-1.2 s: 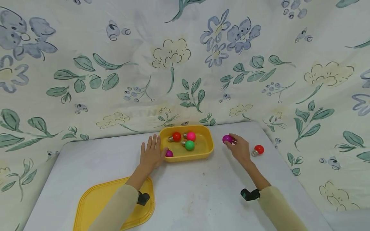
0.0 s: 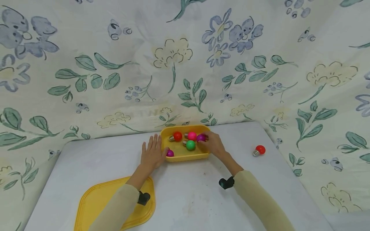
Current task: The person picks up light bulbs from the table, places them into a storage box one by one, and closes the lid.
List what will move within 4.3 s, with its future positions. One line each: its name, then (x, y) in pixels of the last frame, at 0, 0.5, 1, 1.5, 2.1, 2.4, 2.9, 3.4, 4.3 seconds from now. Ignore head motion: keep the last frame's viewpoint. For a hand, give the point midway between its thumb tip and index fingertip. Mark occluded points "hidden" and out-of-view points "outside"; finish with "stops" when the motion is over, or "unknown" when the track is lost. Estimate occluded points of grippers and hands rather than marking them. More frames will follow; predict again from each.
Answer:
right hand: (190, 137) (189, 138) (189, 139) (189, 139) (190, 137) (191, 136) (208, 137) (238, 138) (251, 144)

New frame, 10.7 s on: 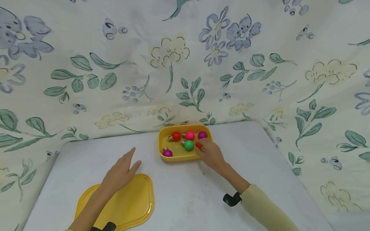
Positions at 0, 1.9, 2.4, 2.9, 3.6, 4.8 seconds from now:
yellow plastic lid: (115, 203) (115, 202) (120, 197) (134, 189) (158, 165) (180, 152)
right hand: (185, 145) (144, 194) (149, 187) (163, 175) (183, 156) (198, 143)

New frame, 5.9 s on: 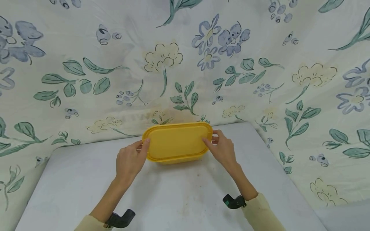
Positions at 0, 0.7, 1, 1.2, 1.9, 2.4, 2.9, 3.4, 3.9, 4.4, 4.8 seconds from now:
left hand: (138, 140) (138, 142) (138, 141) (139, 142) (143, 144) (146, 147) (146, 147) (147, 147) (148, 148) (149, 152) (149, 152)
right hand: (198, 136) (203, 135) (203, 135) (203, 134) (200, 136) (198, 140) (195, 141) (194, 142) (192, 143) unknown

